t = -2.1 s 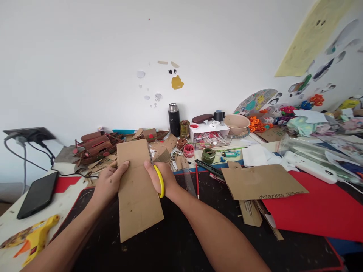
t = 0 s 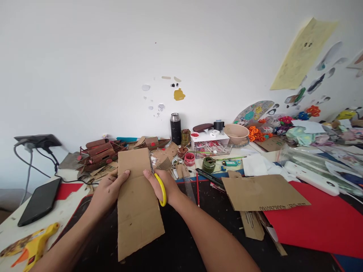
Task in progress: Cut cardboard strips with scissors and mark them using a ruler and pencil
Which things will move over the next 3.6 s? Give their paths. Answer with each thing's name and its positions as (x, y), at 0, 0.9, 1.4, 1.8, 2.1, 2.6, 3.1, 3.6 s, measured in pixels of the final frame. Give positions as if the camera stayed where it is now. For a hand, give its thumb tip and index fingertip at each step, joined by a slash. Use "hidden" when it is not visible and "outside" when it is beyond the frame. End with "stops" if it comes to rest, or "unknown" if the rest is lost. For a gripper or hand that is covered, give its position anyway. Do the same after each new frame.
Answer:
long brown cardboard strip: (138, 200) (135, 200) (135, 202) (134, 206) (135, 206) (133, 206) (133, 205) (136, 203)
left hand: (134, 170)/(133, 173) (131, 171)/(133, 171) (131, 173)/(131, 174) (133, 176)/(125, 185) (133, 177)/(128, 185) (130, 175)/(123, 192) (135, 178)/(128, 188) (135, 176)/(133, 178)
right hand: (141, 171)/(146, 185) (143, 170)/(150, 186) (143, 171)/(149, 187) (139, 172)/(146, 186) (139, 173)/(142, 184) (136, 176)/(143, 185) (137, 175)/(146, 187) (148, 165)/(154, 180)

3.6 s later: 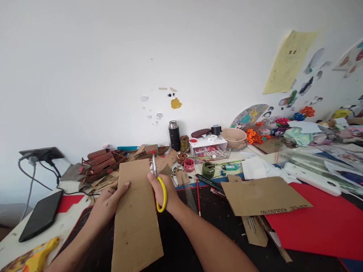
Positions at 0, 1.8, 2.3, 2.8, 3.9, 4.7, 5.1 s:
long brown cardboard strip: (136, 212) (139, 198) (138, 200) (137, 201) (143, 193) (140, 201) (139, 201)
scissors with yellow and red handles: (158, 180) (160, 178) (158, 178) (157, 179) (163, 174) (158, 180) (157, 180)
left hand: (134, 184)/(133, 187) (62, 198)/(55, 196) (61, 202)/(54, 200) (10, 211)/(16, 219) (131, 184)/(138, 183) (51, 194)/(43, 203) (99, 183)/(106, 179)
right hand: (147, 172)/(153, 188) (149, 174)/(154, 184) (147, 176)/(152, 186) (146, 178)/(153, 188) (152, 170)/(157, 181) (146, 178)/(152, 187) (146, 178)/(152, 188)

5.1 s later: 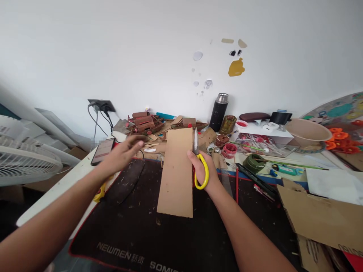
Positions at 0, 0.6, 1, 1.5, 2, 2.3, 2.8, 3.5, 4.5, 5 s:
long brown cardboard strip: (178, 170) (180, 165) (177, 159) (177, 166) (172, 160) (172, 163) (174, 170) (175, 174) (179, 171) (179, 176)
scissors with yellow and red handles: (198, 156) (201, 154) (196, 156) (205, 152) (205, 152) (204, 152) (204, 152) (215, 149) stops
left hand: (145, 141)/(148, 139) (181, 152)/(182, 153) (174, 146)/(176, 148) (176, 150)/(178, 153) (172, 147)/(172, 150) (174, 148)/(171, 149) (176, 152)/(172, 156) (179, 155)/(172, 161) (179, 156)/(182, 156) (181, 156)/(183, 157)
right hand: (188, 150)/(190, 161) (191, 147)/(193, 158) (184, 153)/(186, 160) (194, 144)/(197, 156) unknown

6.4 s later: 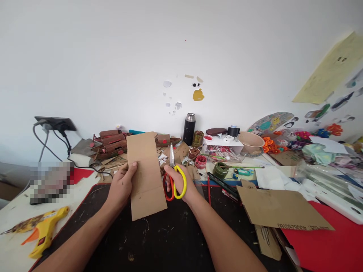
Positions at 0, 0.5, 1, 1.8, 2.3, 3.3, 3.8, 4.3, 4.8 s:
long brown cardboard strip: (145, 175) (149, 176) (155, 169) (137, 186) (131, 190) (92, 168) (87, 171) (83, 175) (78, 179)
scissors with yellow and red handles: (173, 169) (171, 173) (176, 169) (169, 173) (186, 164) (162, 177) (159, 180) stops
left hand: (140, 162)/(142, 162) (139, 162)/(141, 165) (156, 174)/(155, 164) (138, 163)/(144, 158) unknown
right hand: (163, 165)/(165, 172) (158, 172)/(165, 177) (164, 166)/(170, 172) (159, 168)/(165, 178) (178, 153)/(180, 166) (159, 167)/(151, 177) (151, 174)/(151, 185) (149, 176)/(154, 187) (146, 179)/(153, 187)

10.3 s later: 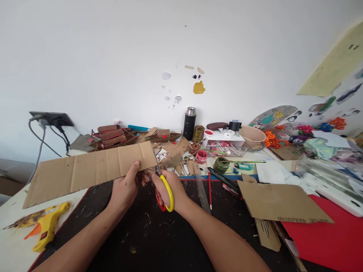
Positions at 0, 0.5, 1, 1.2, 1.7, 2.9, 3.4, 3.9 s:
long brown cardboard strip: (95, 169) (94, 169) (100, 167) (102, 166) (113, 161) (117, 158) (115, 158) (104, 158)
scissors with yellow and red handles: (161, 178) (160, 177) (162, 178) (163, 176) (164, 172) (175, 164) stops
right hand: (149, 174)/(156, 185) (149, 175)/(155, 186) (150, 175)/(157, 183) (150, 173)/(158, 182) (153, 169)/(158, 180) (164, 159)/(168, 167) (164, 162)/(168, 165) (166, 158)/(171, 167)

